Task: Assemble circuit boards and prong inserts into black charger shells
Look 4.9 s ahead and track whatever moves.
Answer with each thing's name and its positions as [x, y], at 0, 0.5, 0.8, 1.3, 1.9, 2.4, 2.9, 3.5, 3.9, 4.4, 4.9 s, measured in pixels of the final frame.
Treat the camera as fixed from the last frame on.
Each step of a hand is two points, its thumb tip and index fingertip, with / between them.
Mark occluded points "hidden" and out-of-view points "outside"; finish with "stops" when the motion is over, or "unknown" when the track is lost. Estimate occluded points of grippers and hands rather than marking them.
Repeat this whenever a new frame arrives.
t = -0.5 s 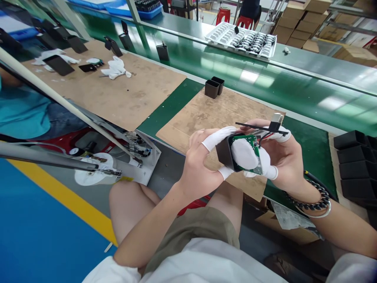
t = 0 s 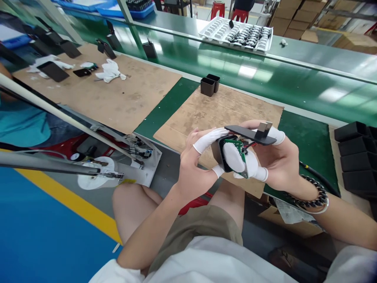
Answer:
black charger shell: [220, 153] [224, 158] [220, 157] [214, 153] [219, 163] [221, 147] [216, 144] [221, 134] [220, 138] [220, 142] [225, 131]
green circuit board with white pad and prong cap: hidden hidden hidden [221, 158] [218, 147] [227, 139] [221, 136] [222, 128] [221, 134] [222, 139] [227, 126]
left hand: [231, 159]/[228, 133] [233, 161]/[224, 133] [234, 161]/[223, 133] [227, 158]/[218, 134] [213, 170]/[227, 154] [229, 154]/[220, 134] [226, 153]/[216, 133] [213, 149]/[207, 132] [223, 151]/[213, 131] [217, 146]/[220, 132] [218, 148]/[203, 121]
right hand: [236, 174]/[246, 136] [231, 175]/[242, 141] [226, 172]/[233, 141] [223, 175]/[226, 141] [234, 144]/[231, 132] [232, 146]/[229, 141] [223, 146]/[224, 139] [226, 139]/[224, 132] [223, 145]/[218, 140] [225, 147]/[220, 144] [231, 137]/[230, 132]

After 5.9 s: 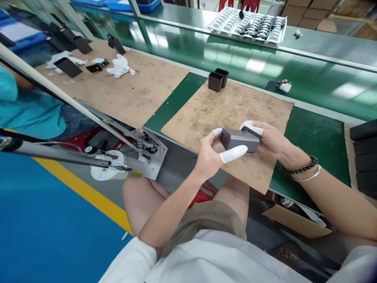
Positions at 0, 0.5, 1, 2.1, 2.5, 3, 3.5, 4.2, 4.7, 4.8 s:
black charger shell: [239, 141] [241, 128] hidden [299, 66] stops
green circuit board with white pad and prong cap: [252, 134] [249, 113] hidden [309, 52] stops
black charger shell: [215, 82] [215, 82] [215, 82] [213, 81] [236, 133] [244, 142] [248, 141] [246, 145] stops
green circuit board with white pad and prong cap: [280, 86] [280, 86] [280, 86] [316, 113] [314, 120] [287, 133] [290, 142] [277, 146] stops
left hand: [245, 146]/[231, 138] [242, 150]/[229, 126] [234, 146]/[235, 133] [217, 87]/[216, 83] [241, 134]/[238, 136] [241, 155]/[241, 129] [252, 153]/[249, 132] [256, 159]/[245, 136] [257, 160]/[249, 137] [257, 161]/[250, 137]
right hand: [238, 125]/[243, 129] [240, 123]/[241, 121] [291, 72]/[294, 61] [292, 122]/[286, 116] [289, 126]/[283, 120] [263, 145]/[264, 133] [258, 158]/[259, 135] [251, 158]/[252, 142] [252, 164]/[256, 143] [252, 167]/[256, 144]

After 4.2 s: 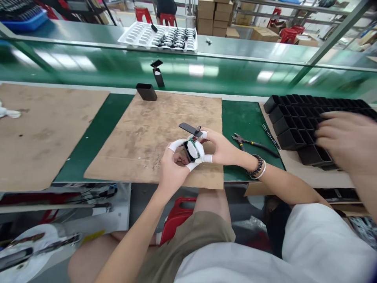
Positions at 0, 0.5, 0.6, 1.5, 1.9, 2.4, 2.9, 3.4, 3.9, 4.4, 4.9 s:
black charger shell: [187, 152] [187, 153] [186, 154] [184, 156] [183, 158] [183, 158] [188, 154] [197, 159] [187, 153] [193, 149] [189, 141]
green circuit board with white pad and prong cap: [194, 149] [188, 152] [188, 153] [186, 156] [185, 158] [186, 159] [186, 148] [193, 157] [188, 148] [189, 140] [190, 137]
left hand: [202, 160]/[186, 142] [202, 162]/[189, 142] [202, 162]/[189, 142] [198, 164]/[189, 142] [199, 163]/[189, 144] [196, 163]/[187, 144] [201, 165]/[188, 142] [206, 174]/[196, 146] [197, 158]/[185, 145] [196, 150]/[189, 140] [183, 158]/[177, 148]
right hand: [194, 163]/[191, 147] [194, 169]/[193, 147] [195, 172]/[192, 148] [197, 171]/[191, 146] [197, 171]/[192, 151] [194, 174]/[189, 153] [203, 154]/[192, 131] [202, 146]/[191, 132] [195, 145]/[198, 139] [198, 145]/[198, 139] [194, 153]/[193, 142]

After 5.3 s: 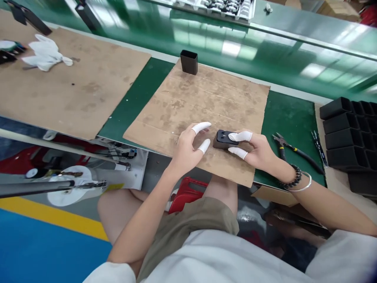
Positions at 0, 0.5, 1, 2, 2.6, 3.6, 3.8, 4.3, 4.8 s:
black charger shell: [224, 141] [228, 143] [228, 143] [225, 142] [229, 139] [241, 126] [228, 134] [222, 145] [223, 151]
green circuit board with white pad and prong cap: [226, 136] [228, 139] [229, 139] [227, 137] [230, 135] [235, 126] [236, 125] [236, 142] [231, 154]
left hand: [208, 142]/[211, 126] [226, 147]/[227, 133] [221, 148]/[221, 122] [204, 134]/[204, 121] [221, 132]/[228, 125] [213, 129]/[214, 119] [231, 148]/[227, 119] [232, 159]/[236, 131] [231, 168]/[235, 142]
right hand: [232, 149]/[230, 142] [229, 150]/[224, 140] [229, 150]/[226, 142] [227, 149]/[221, 140] [228, 145]/[223, 133] [244, 118]/[238, 120] [233, 136]/[233, 123] [233, 146]/[234, 133] [234, 159]/[228, 147]

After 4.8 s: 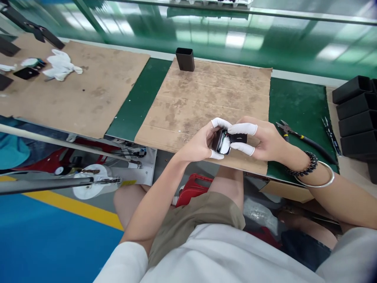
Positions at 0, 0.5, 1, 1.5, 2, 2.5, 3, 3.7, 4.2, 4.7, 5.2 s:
black charger shell: [220, 141] [219, 142] [221, 139] [211, 128] [215, 130] [220, 146] [122, 152] [195, 132] [197, 135] [197, 133] [199, 132]
green circuit board with white pad and prong cap: [226, 143] [225, 144] [227, 140] [220, 129] [222, 130] [225, 124] [229, 117] stops
black and yellow pliers: [294, 135] [294, 135] [294, 138] [244, 146] [234, 145] [239, 171] [255, 127] [283, 118] stops
green circuit board with white pad and prong cap: hidden hidden outside outside outside outside outside outside [340, 39] [317, 35] [227, 83]
left hand: [229, 158]/[232, 131] [226, 157]/[228, 133] [224, 156]/[230, 130] [219, 141]/[216, 117] [212, 139]/[221, 117] [195, 151]/[202, 148] [140, 159]/[130, 147] [211, 138]/[201, 123] [208, 137]/[202, 126] [210, 138]/[203, 124] [211, 142]/[205, 124]
right hand: [229, 148]/[225, 137] [230, 146]/[223, 127] [286, 157]/[293, 133] [251, 170]/[240, 140] [242, 158]/[235, 139] [245, 188]/[235, 179] [259, 142]/[253, 133] [272, 88]/[274, 70] [321, 58]/[322, 56] [308, 57]/[306, 58] [253, 95]/[248, 94]

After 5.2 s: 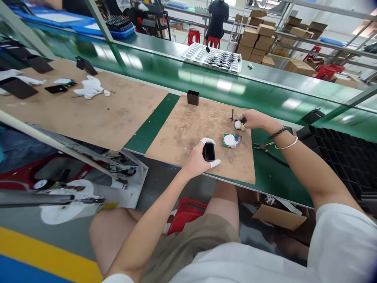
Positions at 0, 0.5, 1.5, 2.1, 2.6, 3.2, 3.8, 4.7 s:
black charger shell: [209, 152] [204, 147] [173, 147] [172, 150] [171, 153] [168, 159] [184, 161] [187, 147]
green circuit board with white pad and prong cap: [239, 123] [205, 134] [189, 139] [190, 143] [187, 148] [186, 154] [171, 155] [156, 154]
left hand: [218, 160]/[214, 146] [219, 154]/[200, 133] [204, 164]/[181, 120] [208, 167]/[184, 120] [204, 169]/[181, 127] [200, 173]/[176, 136] [186, 170]/[193, 149] [198, 148]/[184, 132]
right hand: [245, 128]/[242, 127] [207, 145]/[204, 122] [195, 158]/[187, 126] [193, 166]/[185, 129] [192, 165]/[181, 140] [192, 166]/[174, 154] [191, 141]/[192, 122] [189, 144]/[191, 146]

